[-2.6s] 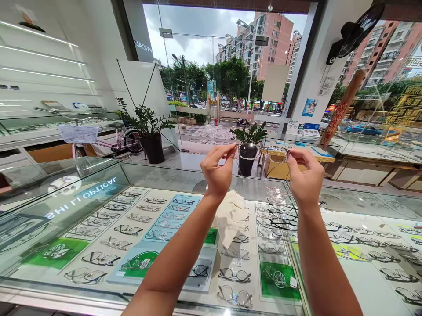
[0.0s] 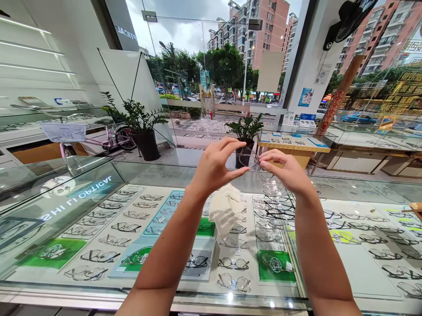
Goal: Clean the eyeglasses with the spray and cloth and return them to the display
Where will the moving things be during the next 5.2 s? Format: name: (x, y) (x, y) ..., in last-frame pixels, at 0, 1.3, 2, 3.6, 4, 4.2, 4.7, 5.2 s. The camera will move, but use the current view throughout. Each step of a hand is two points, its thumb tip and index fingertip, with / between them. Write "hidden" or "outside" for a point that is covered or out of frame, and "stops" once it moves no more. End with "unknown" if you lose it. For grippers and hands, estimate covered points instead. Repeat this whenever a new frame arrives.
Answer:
thin round metal-frame eyeglasses: (254, 162) (254, 151) (242, 150) hidden hidden hidden hidden hidden
round wire-rim eyeglasses: hidden hidden hidden (323, 191) (320, 187) (321, 187) (298, 164) (239, 186)
left hand: (249, 168)/(249, 145) (256, 156)/(254, 158) (246, 151)/(243, 152) (319, 199)/(318, 196) (315, 192)/(315, 190) (317, 192)/(315, 190) (312, 166)/(304, 169) (241, 185)/(237, 188)
right hand: (260, 164)/(259, 166) (259, 155)/(257, 155) (246, 191)/(257, 203) unknown

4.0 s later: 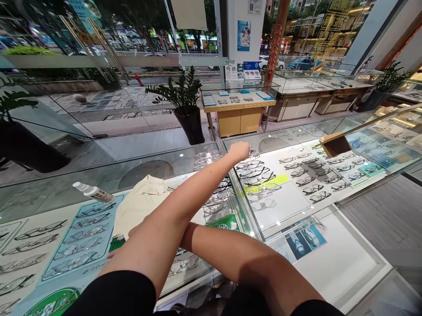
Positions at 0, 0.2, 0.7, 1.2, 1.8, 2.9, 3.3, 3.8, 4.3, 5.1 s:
round wire-rim eyeglasses: (251, 151) (251, 151) (188, 142) (116, 195) (118, 199) (125, 198) (121, 199) (145, 188) (137, 195) (145, 197)
left hand: (247, 158)/(247, 155) (247, 157)/(247, 155) (202, 140)/(201, 145) (110, 197)/(122, 196) (114, 201)/(126, 200) (119, 200)/(129, 199) (114, 205)/(125, 202) (122, 209)/(133, 209) (124, 209)/(135, 208) (80, 200)/(66, 194)

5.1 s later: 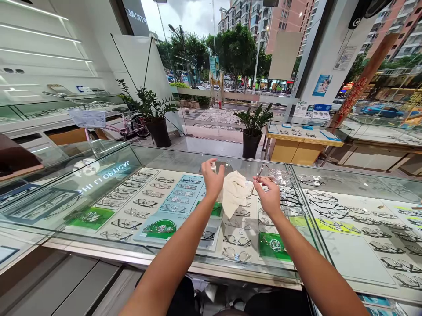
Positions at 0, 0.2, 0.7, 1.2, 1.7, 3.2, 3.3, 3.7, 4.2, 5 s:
round wire-rim eyeglasses: (260, 178) (257, 180) (259, 181) (254, 183) (253, 185) (260, 181) stops
small white spray bottle: (213, 168) (213, 167) (214, 164) (231, 176) (240, 180) hidden hidden (200, 167) stops
left hand: (222, 166)/(218, 161) (218, 167)/(208, 161) (221, 167)/(219, 167) (229, 161)/(232, 183) (243, 171)/(240, 187) unknown
right hand: (254, 182)/(252, 180) (254, 183)/(251, 181) (257, 181)/(254, 184) (252, 185)/(251, 190) (253, 185)/(249, 188) (261, 179)/(257, 180) stops

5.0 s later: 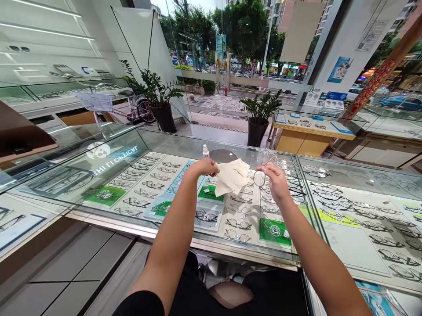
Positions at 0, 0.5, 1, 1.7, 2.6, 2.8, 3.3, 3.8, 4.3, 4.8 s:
round wire-rim eyeglasses: (262, 170) (263, 170) (261, 171) (263, 170) (258, 171) (257, 171) (253, 173) (250, 178) stops
cream cleaning cloth: (231, 176) (239, 176) (251, 172) (274, 178) (278, 162) (276, 163) (259, 165) (249, 165) stops
left hand: (219, 175)/(216, 174) (228, 147)/(225, 148) (237, 144)/(237, 147) (251, 150)/(248, 153) (261, 157)/(257, 155) (261, 157)/(255, 156) (257, 163)/(253, 171) (255, 164)/(254, 168) (255, 163)/(254, 163) (256, 166)/(254, 164)
right hand: (262, 169)/(258, 170) (263, 168)/(258, 170) (262, 170)/(257, 172) (262, 170)/(257, 170) (259, 170)/(254, 172) (257, 171)/(253, 174) (253, 173)/(250, 177) stops

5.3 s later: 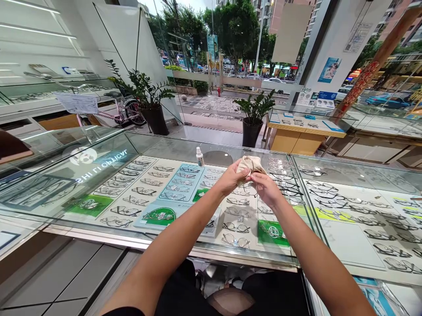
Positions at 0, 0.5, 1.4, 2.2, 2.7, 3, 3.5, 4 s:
round wire-rim eyeglasses: (249, 176) (247, 177) (247, 181) (250, 176) (255, 165) (246, 183) (247, 175) (248, 174)
cream cleaning cloth: (250, 166) (247, 169) (247, 170) (249, 169) (243, 173) (238, 201) (253, 199) (255, 198)
left hand: (252, 169)/(252, 162) (246, 159)/(249, 170) (249, 163)/(249, 170) (246, 159)/(252, 164) (236, 154)/(243, 163) (243, 175)/(243, 181) (254, 188)/(250, 187) (254, 181)/(250, 184)
right hand: (250, 176)/(248, 179) (249, 177)/(245, 180) (246, 180)/(243, 182) (253, 174)/(248, 176) (261, 172)/(256, 175) (259, 187)/(259, 192) (260, 178)/(260, 180) (261, 175)/(258, 177)

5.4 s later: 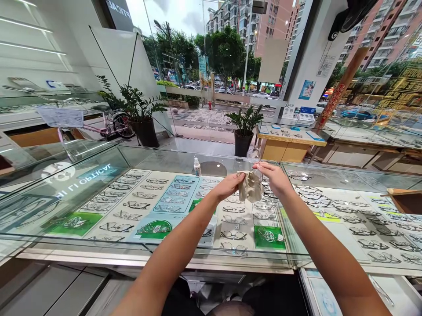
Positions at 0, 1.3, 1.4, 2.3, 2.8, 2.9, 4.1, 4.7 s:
round wire-rim eyeglasses: (255, 169) (247, 166) (248, 167) (246, 166) (244, 164) (249, 167) (249, 170) (252, 171)
cream cleaning cloth: (251, 186) (246, 182) (244, 183) (240, 180) (240, 178) (242, 181) (243, 183) (245, 184)
left hand: (246, 174)/(252, 181) (247, 173)/(249, 176) (247, 173)/(248, 175) (246, 171)/(245, 174) (243, 169)/(244, 173) (246, 173)/(246, 176) (250, 178)/(251, 178) (250, 177)/(250, 180)
right hand: (256, 167)/(253, 167) (247, 169)/(243, 169) (247, 169)/(243, 169) (250, 172)/(249, 172) (254, 169)/(246, 171) (256, 168)/(250, 166) (251, 172)/(250, 172) (252, 172)/(251, 173)

